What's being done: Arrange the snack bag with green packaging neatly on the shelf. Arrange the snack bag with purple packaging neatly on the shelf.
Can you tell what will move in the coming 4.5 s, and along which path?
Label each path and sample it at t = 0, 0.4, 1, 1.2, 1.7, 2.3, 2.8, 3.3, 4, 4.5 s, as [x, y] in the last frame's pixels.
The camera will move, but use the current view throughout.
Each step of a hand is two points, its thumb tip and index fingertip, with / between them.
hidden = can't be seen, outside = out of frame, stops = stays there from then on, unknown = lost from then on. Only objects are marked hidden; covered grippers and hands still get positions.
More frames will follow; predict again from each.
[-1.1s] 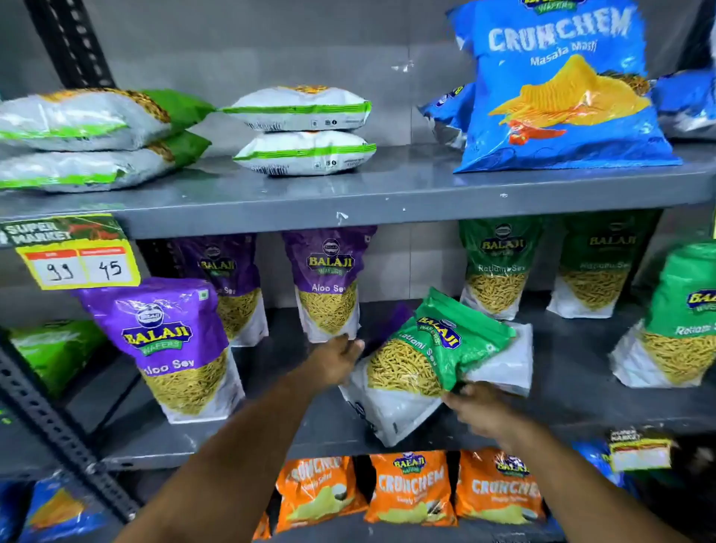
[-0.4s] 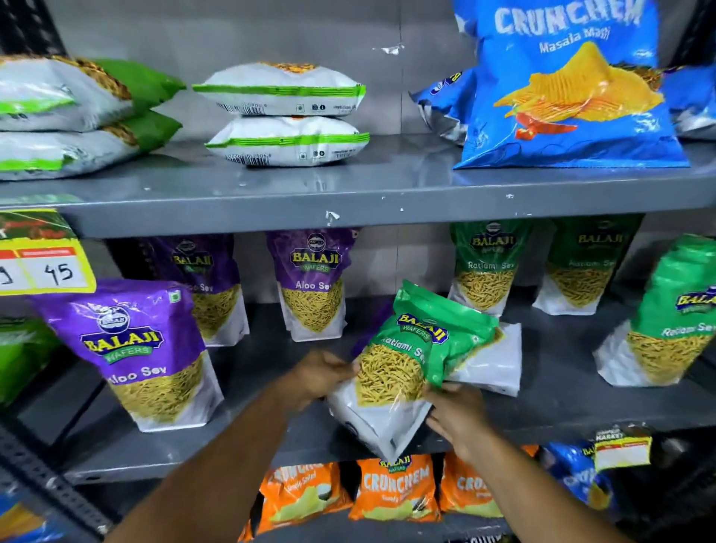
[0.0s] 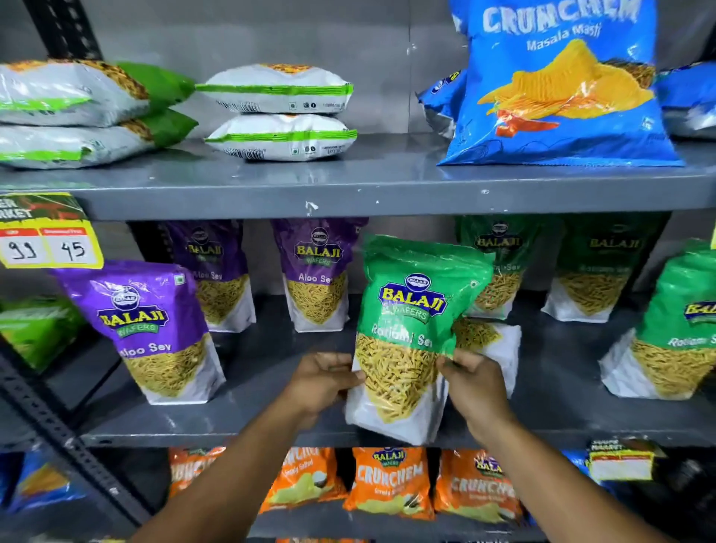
green Balaji Ratlami Sev bag: [408, 336] [522, 334] [577, 345] [578, 348] [587, 356] stops
purple Balaji Aloo Sev bag: [475, 339] [475, 339] [475, 339] [475, 339] [475, 339] [439, 344] [437, 355] [401, 319] [359, 301] [306, 309]
left hand: [367, 380]/[370, 369] [499, 407]/[498, 385] [552, 408]/[549, 389] [555, 406]/[546, 387] [430, 374]/[436, 376] [438, 369]/[445, 375] [418, 372]/[416, 374] [362, 347]/[366, 342] [319, 324]/[320, 321] [273, 334]/[279, 324]
right hand: [440, 358]/[437, 361] [565, 343]/[550, 338] [602, 355]/[591, 340] [605, 360]/[592, 344] [515, 396]/[503, 387] [465, 316]/[471, 315] [459, 328]/[468, 333] [435, 338]/[429, 338] [393, 320]/[389, 323] [340, 335]/[334, 330]

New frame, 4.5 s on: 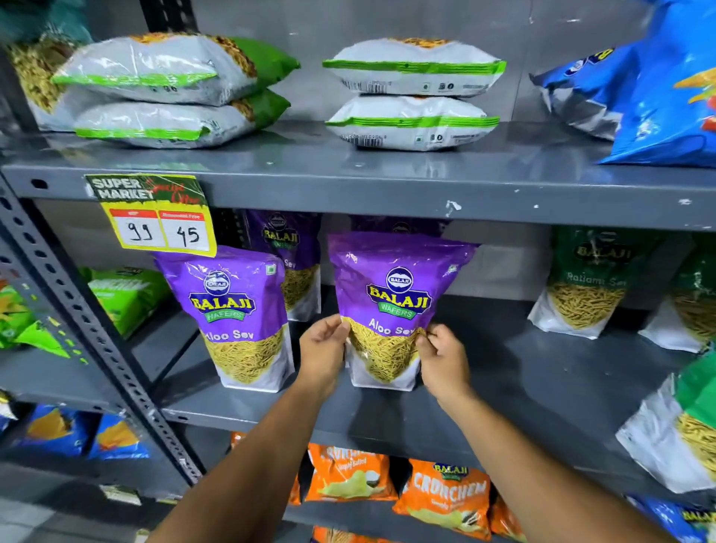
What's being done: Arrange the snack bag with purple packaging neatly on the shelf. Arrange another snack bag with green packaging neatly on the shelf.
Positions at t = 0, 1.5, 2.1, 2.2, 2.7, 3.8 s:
green Balaji Ratlami Sev bag: [688, 420] [688, 420] [688, 420] [688, 420] [671, 370] [628, 350]
purple Balaji Aloo Sev bag: [392, 310] [382, 328] stops
left hand: [347, 330]/[356, 321] [335, 395]/[341, 381] [655, 454]/[608, 417] [674, 457]/[621, 424] [631, 446]/[633, 418] [583, 434]/[599, 397]
right hand: [418, 340]/[413, 334] [438, 428]/[446, 391] outside outside [708, 464]/[678, 414] [667, 451]/[645, 394]

